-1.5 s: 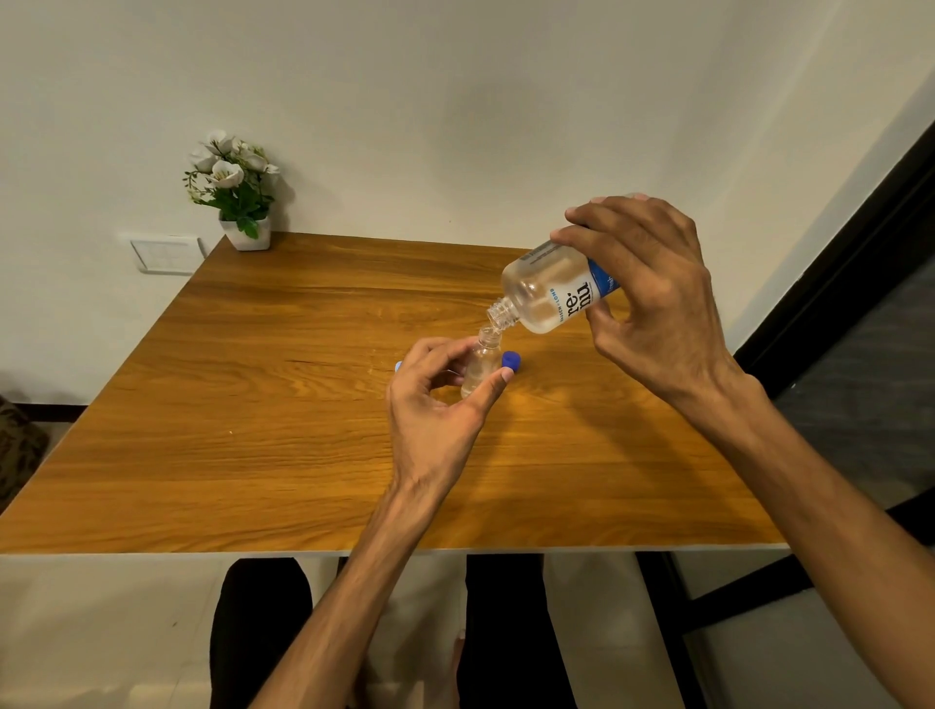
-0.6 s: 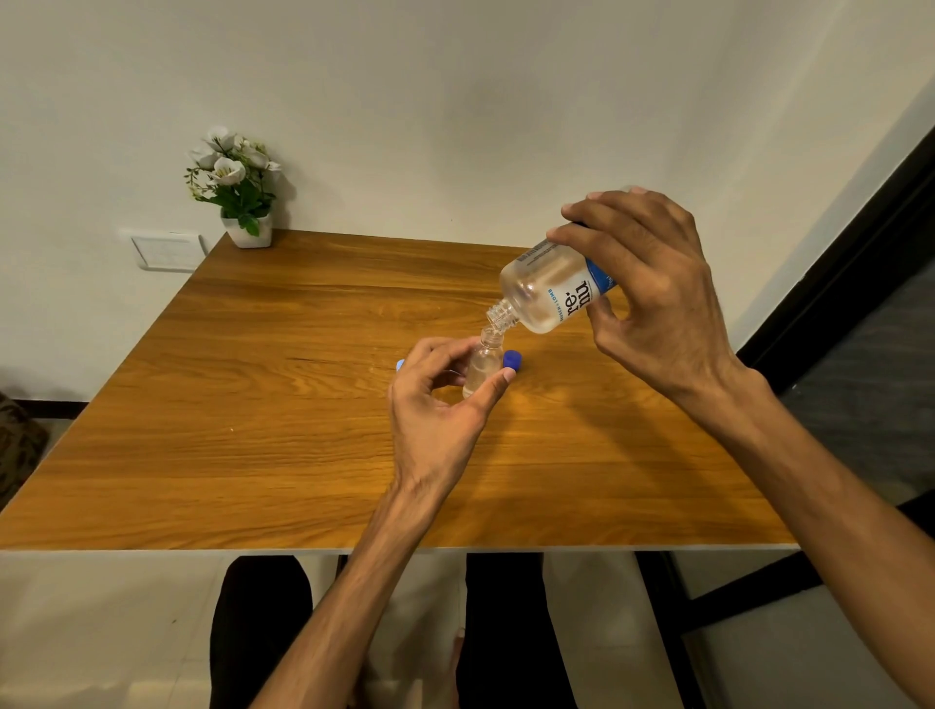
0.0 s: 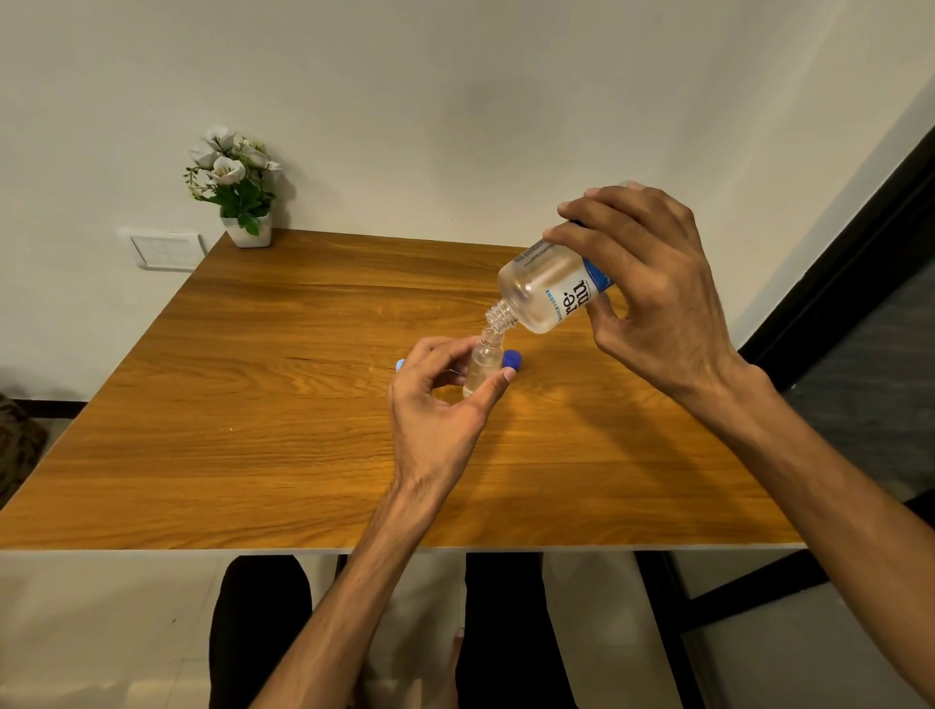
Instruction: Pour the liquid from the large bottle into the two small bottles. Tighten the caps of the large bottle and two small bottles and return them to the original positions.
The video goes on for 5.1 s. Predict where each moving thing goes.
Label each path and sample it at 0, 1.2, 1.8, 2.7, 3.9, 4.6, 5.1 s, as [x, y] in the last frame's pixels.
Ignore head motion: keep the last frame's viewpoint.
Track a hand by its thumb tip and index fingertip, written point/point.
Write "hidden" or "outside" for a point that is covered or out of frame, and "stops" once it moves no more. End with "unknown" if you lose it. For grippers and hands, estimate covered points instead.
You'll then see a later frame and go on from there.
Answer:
large clear bottle with blue label: [567, 273] [561, 271] [560, 272] [571, 364] [585, 377] [595, 376] [590, 357]
dark blue cap: [511, 360] [511, 360] [511, 360] [511, 360] [511, 360] [542, 324] [568, 283]
small clear bottle: [485, 364] [481, 363] [480, 363] [504, 373] hidden [543, 382] [543, 382]
left hand: [505, 371]/[481, 340] [503, 369]/[478, 338] [504, 371]/[480, 339] [512, 391]/[493, 363] [537, 356]/[530, 328] [549, 321]/[542, 312] [589, 281]/[573, 277]
right hand: [594, 273]/[570, 221] [591, 264]/[564, 216] [588, 268]/[559, 220] [546, 391]/[585, 345] [557, 398]/[600, 365] [568, 398]/[612, 360] [565, 376]/[612, 328]

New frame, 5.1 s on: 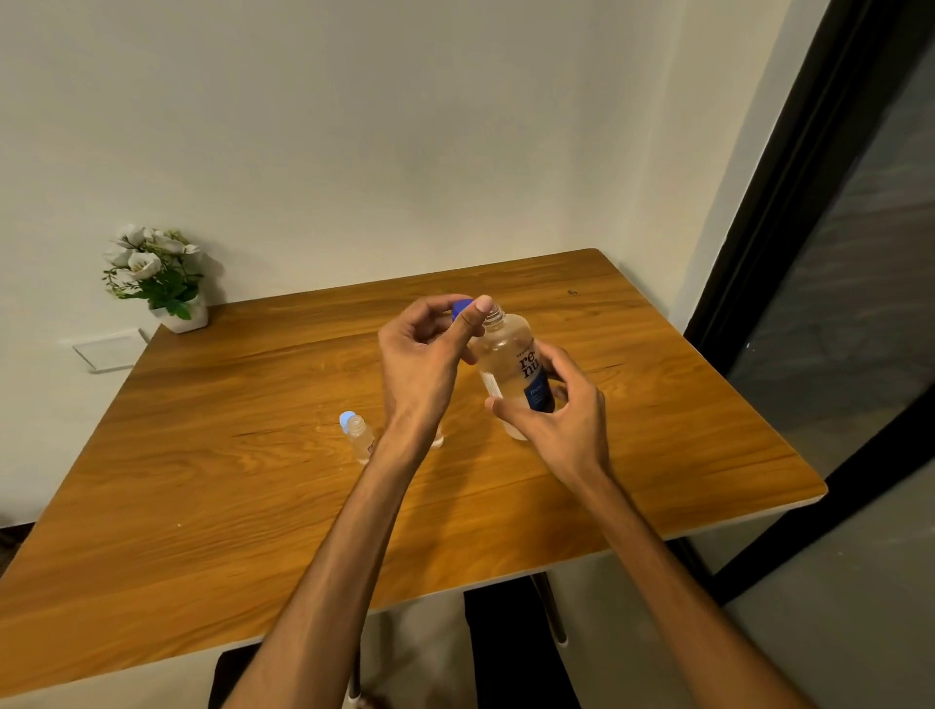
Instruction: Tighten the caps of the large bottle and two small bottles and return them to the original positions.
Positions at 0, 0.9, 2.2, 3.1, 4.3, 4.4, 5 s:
large clear bottle with blue label: [513, 373] [530, 387] [522, 430] [527, 429] [463, 330] [450, 332] [430, 334]
dark blue cap: [463, 310] [484, 332] [520, 367] [524, 375] [435, 263] [425, 265] [405, 268]
left hand: [480, 305]/[469, 303] [496, 299]/[476, 310] [534, 376]/[522, 351] [540, 373]/[530, 366] [448, 268]/[428, 256] [430, 272]/[422, 259] [414, 270]/[412, 268]
right hand: [491, 399]/[529, 339] [512, 410]/[561, 348] [498, 454]/[525, 400] [500, 457]/[526, 401] [434, 356]/[465, 299] [422, 357]/[452, 299] [405, 359]/[431, 303]

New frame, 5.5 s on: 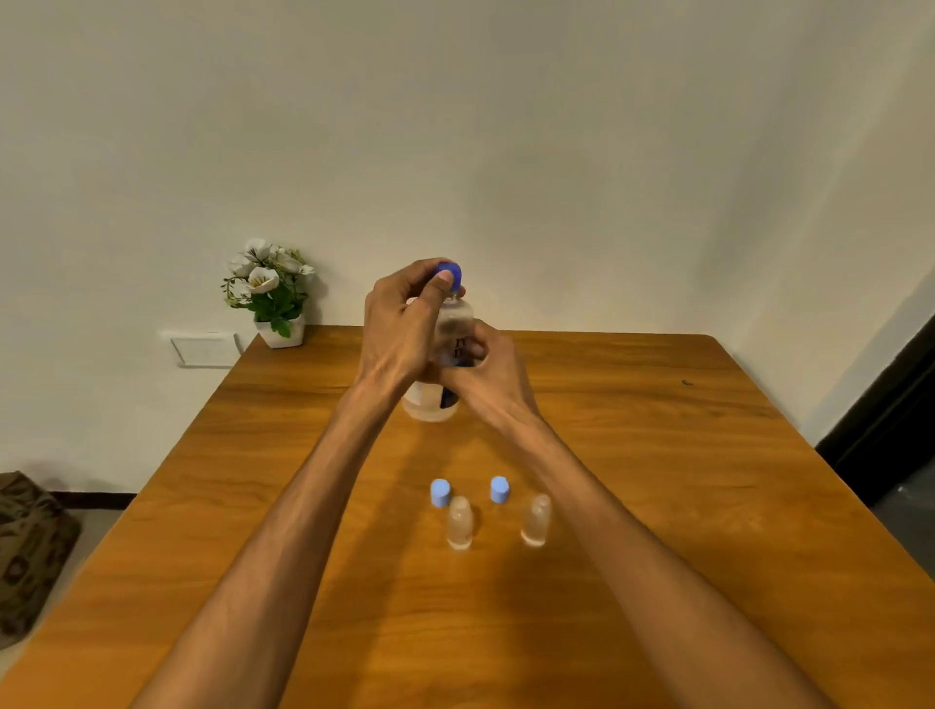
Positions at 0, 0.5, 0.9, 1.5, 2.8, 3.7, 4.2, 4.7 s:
large clear bottle with blue label: [443, 355] [352, 314] [332, 297] stops
dark blue cap: [449, 275] [342, 267] [321, 259] stops
small clear bottle: [536, 520] [536, 520] [536, 520] [536, 520] [537, 518] [574, 536] [571, 551] [577, 555]
small light blue cap: [500, 490] [500, 490] [500, 490] [500, 490] hidden [577, 502] [577, 521] [595, 544]
left hand: [437, 274]/[449, 268] [343, 278]/[335, 267] [323, 300]/[312, 281] [364, 352]/[368, 341] [520, 474]/[502, 458] [601, 503]/[555, 509] [587, 530]/[573, 521] [598, 555]/[600, 557]
right hand: [407, 365]/[434, 328] [341, 316]/[353, 298] [330, 303]/[348, 297] [410, 353]/[408, 351] [531, 551]/[533, 491] [565, 538]/[583, 515] [557, 553]/[577, 527] [572, 556]/[581, 549]

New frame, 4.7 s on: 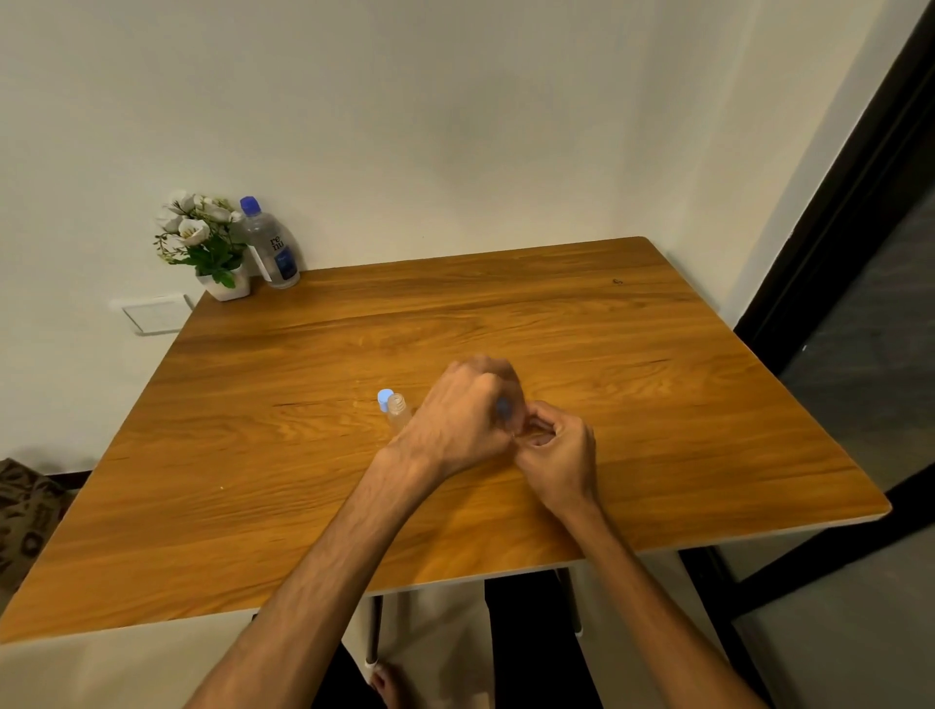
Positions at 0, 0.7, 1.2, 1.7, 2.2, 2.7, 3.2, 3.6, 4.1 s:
small clear bottle: [500, 427] [506, 430] [503, 431] [503, 431] [503, 431] [503, 431] [503, 431] [504, 432] [389, 328]
small clear bottle: [399, 412] [399, 412] [399, 412] [404, 418] [410, 431] [410, 430] [410, 428] [411, 430] [358, 334]
small light blue cap: [503, 408] [506, 405] [505, 407] [505, 407] [505, 407] [505, 407] [505, 407] [506, 407] [387, 309]
small light blue cap: [386, 399] [386, 399] [386, 399] [369, 390] [398, 408] [400, 411] [406, 402] [408, 405] [355, 314]
left hand: [505, 416]/[514, 422] [509, 412]/[509, 380] [366, 431]/[383, 386] [378, 394]/[375, 390] [406, 420]/[414, 422] [412, 418]/[418, 421] [414, 415]/[412, 396] [429, 435]/[410, 422] [359, 331]/[343, 315]
right hand: [495, 427]/[505, 423] [487, 442]/[502, 416] [446, 477]/[453, 468] [383, 428]/[403, 399] [394, 434]/[410, 429] [401, 433]/[413, 429] [399, 447]/[403, 418] [493, 443]/[527, 416] [369, 331]/[383, 330]

